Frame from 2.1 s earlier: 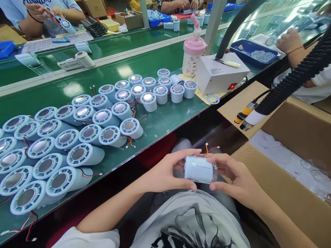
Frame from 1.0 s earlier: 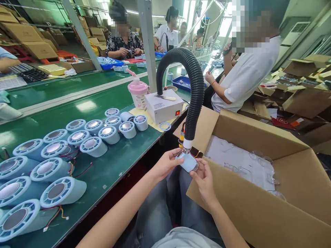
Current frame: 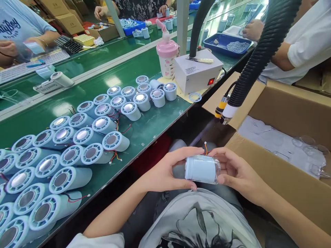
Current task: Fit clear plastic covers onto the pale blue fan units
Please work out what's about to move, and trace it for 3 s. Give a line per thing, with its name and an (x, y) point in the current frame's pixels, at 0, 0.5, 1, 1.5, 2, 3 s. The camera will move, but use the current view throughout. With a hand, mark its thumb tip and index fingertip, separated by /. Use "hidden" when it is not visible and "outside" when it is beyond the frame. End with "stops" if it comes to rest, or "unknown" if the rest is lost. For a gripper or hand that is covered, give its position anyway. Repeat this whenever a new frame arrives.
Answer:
pale blue fan unit: (200, 169) (199, 177) (198, 180) (192, 174) (192, 178) (192, 177)
clear plastic cover: (211, 171) (211, 178) (210, 181) (202, 176) (200, 180) (198, 178)
left hand: (197, 196)/(204, 152) (195, 201)/(205, 157) (195, 205)/(205, 162) (197, 190)/(196, 156) (192, 199)/(196, 154) (189, 185)/(196, 157)
right hand: (214, 178)/(209, 159) (215, 161)/(209, 168) (209, 155)/(200, 185) (210, 173)/(205, 159) (207, 191)/(200, 163) (208, 193)/(206, 167)

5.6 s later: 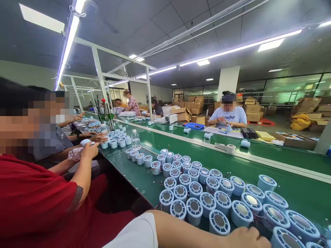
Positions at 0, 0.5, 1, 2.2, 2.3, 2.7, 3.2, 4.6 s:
pale blue fan unit: (286, 240) outside outside hidden hidden hidden hidden hidden

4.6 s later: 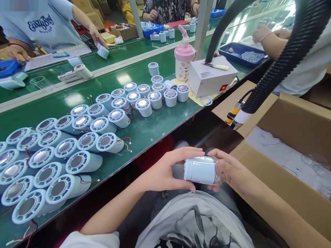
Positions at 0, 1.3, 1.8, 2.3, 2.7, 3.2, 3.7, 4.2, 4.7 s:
pale blue fan unit: (200, 170) (199, 170) (197, 172) (194, 173) (194, 175) (195, 176) (194, 175) (193, 171) (197, 169)
clear plastic cover: (211, 172) (216, 172) (214, 174) (205, 175) (206, 177) (207, 178) (206, 176) (203, 172) (204, 171)
left hand: (195, 198)/(205, 155) (197, 187)/(194, 193) (192, 190)/(194, 198) (193, 198)/(196, 155) (191, 201)/(199, 160) (190, 202)/(200, 163) (191, 198)/(198, 161) (193, 188)/(193, 157) (192, 189)/(195, 151)
right hand: (215, 159)/(206, 161) (215, 155)/(208, 167) (215, 161)/(205, 163) (208, 189)/(205, 168) (209, 189)/(204, 165) (213, 166)/(205, 171) (204, 157)/(201, 189) (207, 181)/(207, 158) (204, 186)/(200, 157)

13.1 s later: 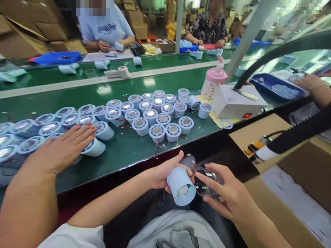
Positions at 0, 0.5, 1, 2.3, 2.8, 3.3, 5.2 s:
pale blue fan unit: (181, 186) (193, 177) (197, 178) (200, 187) (200, 188) (200, 185) (153, 77)
clear plastic cover: (208, 182) (206, 182) (207, 183) (210, 190) (211, 192) (209, 189) (157, 80)
left hand: (187, 150)/(193, 178) (200, 200)/(201, 169) (199, 191)/(201, 165) (196, 211)/(207, 171) (195, 208)/(207, 173) (199, 208)/(204, 172) (159, 90)/(151, 74)
right hand: (207, 195)/(198, 178) (206, 180)/(205, 190) (206, 196)/(201, 176) (213, 186)/(208, 179) (212, 173)/(201, 184) (219, 178)/(197, 187) unknown

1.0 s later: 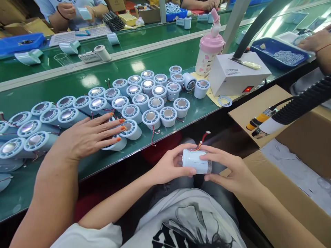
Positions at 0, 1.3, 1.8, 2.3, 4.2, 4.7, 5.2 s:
pale blue fan unit: (195, 162) (199, 170) (199, 171) (198, 169) (129, 47) (115, 47) (124, 56)
clear plastic cover: (206, 164) (210, 171) (210, 172) (209, 170) (136, 52) (131, 56) (125, 61)
pale blue fan unit: (202, 88) (202, 88) (202, 88) (202, 88) (202, 88) (202, 88) (201, 100)
left hand: (198, 173)/(199, 147) (197, 192)/(206, 152) (196, 190)/(205, 155) (199, 189)/(202, 154) (141, 67)/(128, 45) (164, 69)/(155, 69) (205, 108)/(197, 96)
right hand: (206, 176)/(199, 159) (212, 166)/(207, 160) (211, 154)/(200, 166) (218, 157)/(196, 169) unknown

